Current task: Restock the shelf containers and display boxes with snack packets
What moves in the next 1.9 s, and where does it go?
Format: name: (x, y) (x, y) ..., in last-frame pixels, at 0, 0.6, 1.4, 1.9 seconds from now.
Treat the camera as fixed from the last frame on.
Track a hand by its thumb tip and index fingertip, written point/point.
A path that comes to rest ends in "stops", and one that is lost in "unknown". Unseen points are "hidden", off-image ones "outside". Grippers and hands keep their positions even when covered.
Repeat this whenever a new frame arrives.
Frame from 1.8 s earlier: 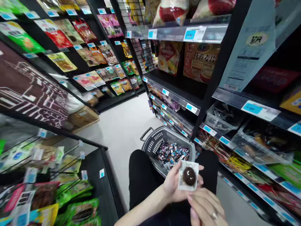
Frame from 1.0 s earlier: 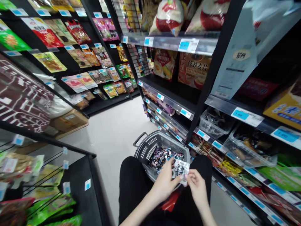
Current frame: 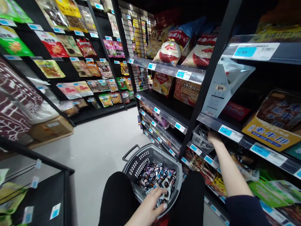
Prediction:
braised egg in white packet: hidden (188, 182) (186, 198) (188, 203)
left hand: (166, 206)/(169, 194) (168, 178)/(183, 180) (185, 199)/(189, 185) (186, 219)/(195, 209)
right hand: (204, 136)/(207, 136) (199, 177)/(201, 183) (197, 191)/(195, 196) (197, 195)/(195, 196)

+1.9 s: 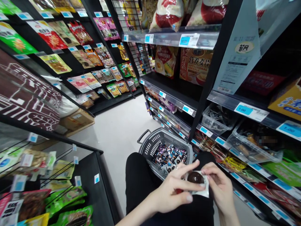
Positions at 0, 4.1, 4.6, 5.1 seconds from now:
braised egg in white packet: (196, 182) (178, 165) (179, 171) (183, 178)
left hand: (195, 197)/(204, 188) (183, 169)/(185, 159) (184, 177)/(187, 166) (186, 188)/(183, 178)

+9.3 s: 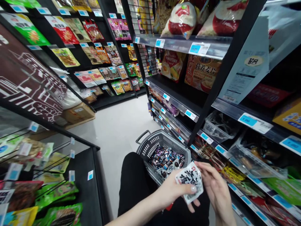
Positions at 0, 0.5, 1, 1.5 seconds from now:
braised egg in white packet: (190, 182) (193, 184) (192, 181) (181, 169)
left hand: (198, 190)/(202, 183) (186, 172)/(202, 181) (195, 197)/(191, 172) (145, 165)/(139, 156)
right hand: (206, 177)/(198, 167) (205, 183)/(202, 184) (206, 183)/(199, 174) (187, 170)/(182, 168)

